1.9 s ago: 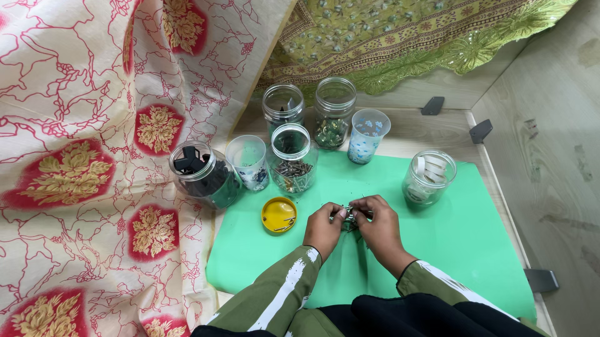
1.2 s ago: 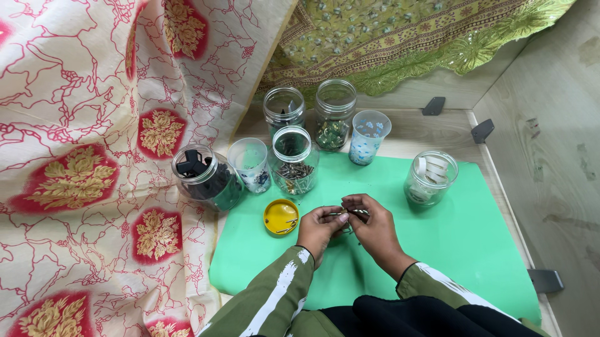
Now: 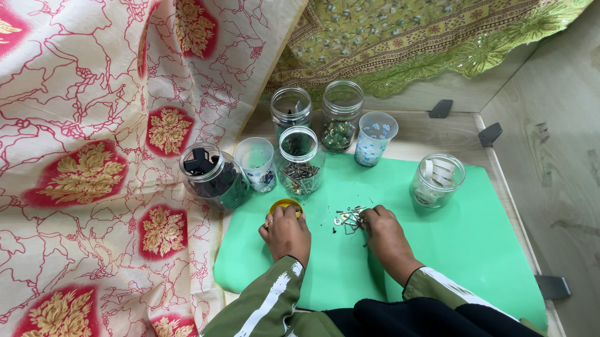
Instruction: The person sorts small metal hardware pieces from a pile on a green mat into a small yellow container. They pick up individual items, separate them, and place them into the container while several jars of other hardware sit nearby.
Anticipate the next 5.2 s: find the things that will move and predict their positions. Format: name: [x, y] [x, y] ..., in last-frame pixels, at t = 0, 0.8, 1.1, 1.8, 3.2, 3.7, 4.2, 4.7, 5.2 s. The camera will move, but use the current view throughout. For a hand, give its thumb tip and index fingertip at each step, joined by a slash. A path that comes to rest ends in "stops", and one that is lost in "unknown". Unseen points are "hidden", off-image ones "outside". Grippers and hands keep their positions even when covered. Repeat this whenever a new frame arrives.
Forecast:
small bunch of metal pins: hidden [366, 216] [362, 216] [355, 214] [361, 214] [353, 217] hidden hidden hidden
left hand: [302, 218]/[296, 211] [290, 230]/[289, 218] [312, 217]/[313, 206] [352, 226]/[349, 215] [314, 217]/[309, 207] [345, 227]/[344, 221] [293, 227]/[288, 217] [294, 229]/[289, 220] [306, 221]/[304, 211]
right hand: [366, 225]/[362, 216] [364, 220]/[360, 209] [361, 218]/[358, 209] [354, 217]/[352, 207] [360, 220]/[357, 210] [353, 222]/[352, 212] [352, 243]/[386, 210] [352, 250]/[375, 219] [368, 229]/[371, 222]

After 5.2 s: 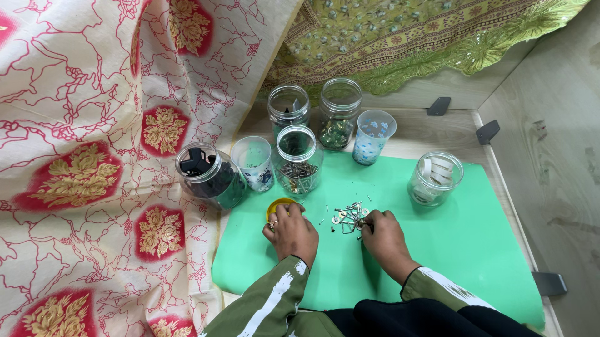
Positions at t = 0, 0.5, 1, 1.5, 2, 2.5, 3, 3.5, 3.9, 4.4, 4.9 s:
small metal piece: hidden [369, 218] [357, 215] [343, 216] hidden hidden hidden hidden hidden hidden hidden
small metal piece: hidden hidden hidden hidden hidden hidden hidden hidden [366, 213] [346, 213] hidden
left hand: [303, 220]/[301, 210] [316, 223]/[316, 213] [336, 221]/[334, 211] [340, 219]/[339, 218] [285, 215]/[280, 214] [296, 218]/[293, 208] [305, 222]/[305, 209] [308, 221]/[309, 209] [322, 222]/[321, 209] [330, 221]/[331, 217] [291, 221]/[285, 220]
right hand: [366, 228]/[369, 221] [369, 220]/[371, 219] [357, 220]/[362, 217] [346, 221]/[346, 217] [358, 235]/[384, 216] [369, 227]/[373, 224] [359, 236]/[369, 223] [367, 227]/[369, 224] [365, 216]/[369, 208] [345, 219]/[351, 210] [353, 243]/[370, 211]

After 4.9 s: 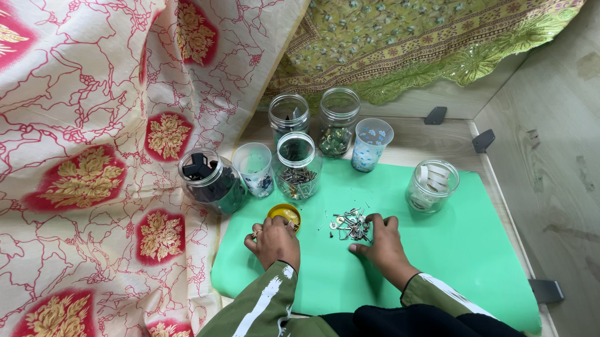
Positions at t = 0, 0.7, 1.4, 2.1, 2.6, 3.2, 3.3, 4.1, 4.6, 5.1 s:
small bunch of metal pins: hidden hidden [362, 219] [349, 226] [356, 222] [353, 219] [354, 220] [360, 222] [363, 223] [344, 230]
left hand: [290, 226]/[284, 226] [291, 227]/[286, 220] [333, 224]/[334, 218] [346, 231]/[342, 225] [312, 222]/[310, 218] [316, 216]/[314, 205] [335, 222]/[336, 209] [302, 220]/[302, 216] [303, 220]/[297, 212] [341, 241]/[336, 234]
right hand: [351, 248]/[368, 217] [361, 232]/[363, 227] [368, 218]/[367, 216] [353, 229]/[350, 222] [361, 224]/[357, 219] [358, 226]/[354, 218] [357, 225]/[352, 220] [359, 224]/[358, 218] [360, 229]/[358, 218] [350, 228]/[353, 221]

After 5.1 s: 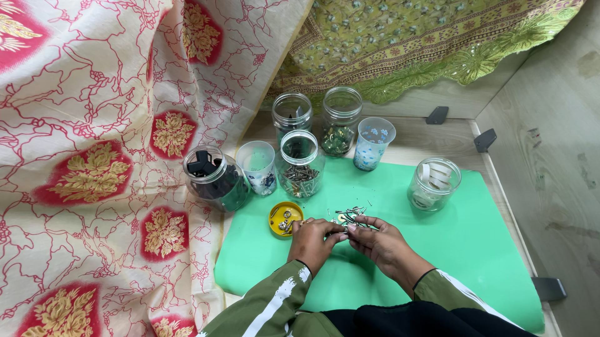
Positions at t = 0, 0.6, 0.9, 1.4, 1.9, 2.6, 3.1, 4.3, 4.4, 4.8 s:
small bunch of metal pins: hidden hidden hidden hidden hidden [368, 225] [348, 226] [355, 222] [355, 221] [351, 224]
left hand: [346, 239]/[341, 233] [288, 225]/[282, 225] [291, 230]/[284, 224] [295, 230]/[290, 223] [299, 232]/[295, 222] [332, 225]/[331, 214] [344, 229]/[346, 225] [284, 230]/[283, 222] [285, 231]/[283, 221] [340, 224]/[339, 218]
right hand: [355, 227]/[357, 220] [353, 250]/[382, 221] [357, 242]/[372, 229] [362, 234]/[370, 229] [362, 240]/[364, 230] [364, 227]/[363, 222] [355, 228]/[347, 226] [363, 223]/[356, 225] [362, 224]/[356, 224] [355, 228]/[351, 227]

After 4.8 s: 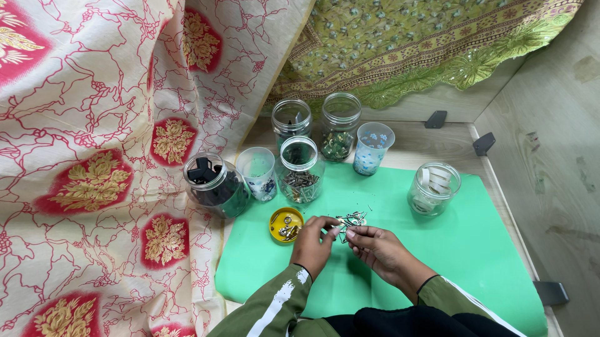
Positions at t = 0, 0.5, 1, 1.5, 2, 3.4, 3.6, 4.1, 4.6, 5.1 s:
small bunch of metal pins: [347, 228] [348, 232] [352, 230] [350, 226] [351, 227] [359, 235] [360, 235] [355, 232] [345, 237] hidden
left hand: [336, 229]/[335, 223] [345, 240]/[349, 232] [322, 223]/[322, 220] [282, 237]/[278, 223] [313, 228]/[312, 215] [289, 227]/[282, 225] [294, 226]/[286, 227] [309, 224]/[301, 219] [338, 238]/[337, 234] [284, 236]/[279, 228]
right hand: [351, 233]/[348, 232] [350, 235]/[351, 235] [352, 232]/[353, 234] [355, 231]/[355, 232] [361, 239]/[348, 229] [356, 237]/[353, 230] [357, 235]/[356, 231] [357, 234]/[349, 229] [350, 239]/[349, 228] [355, 249]/[357, 218]

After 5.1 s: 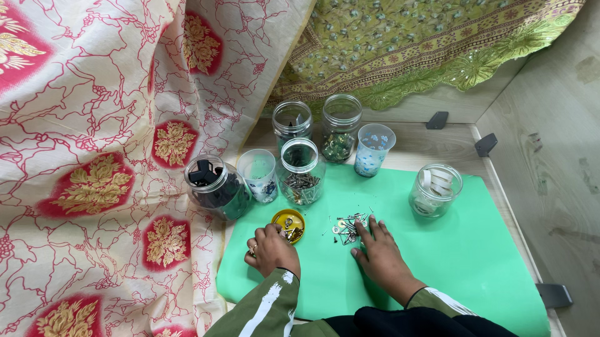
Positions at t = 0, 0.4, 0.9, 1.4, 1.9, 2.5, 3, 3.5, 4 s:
thin dark metal pins: hidden hidden hidden [359, 237] [346, 232] [348, 234] [353, 230] [360, 228] [355, 231]
left hand: [283, 237]/[279, 230] [291, 232]/[287, 228] [295, 230]/[292, 227] [310, 231]/[307, 225] [345, 235]/[341, 226] [347, 238]/[346, 235] [341, 233]/[338, 233] [286, 223]/[283, 230] [289, 233]/[284, 234]
right hand: [354, 251]/[356, 219] [357, 246]/[354, 232] [368, 252]/[357, 238] [362, 241]/[361, 234] [349, 235]/[349, 229] [352, 230]/[346, 230] [357, 230]/[350, 232] [361, 232]/[355, 233] [358, 235]/[352, 236]

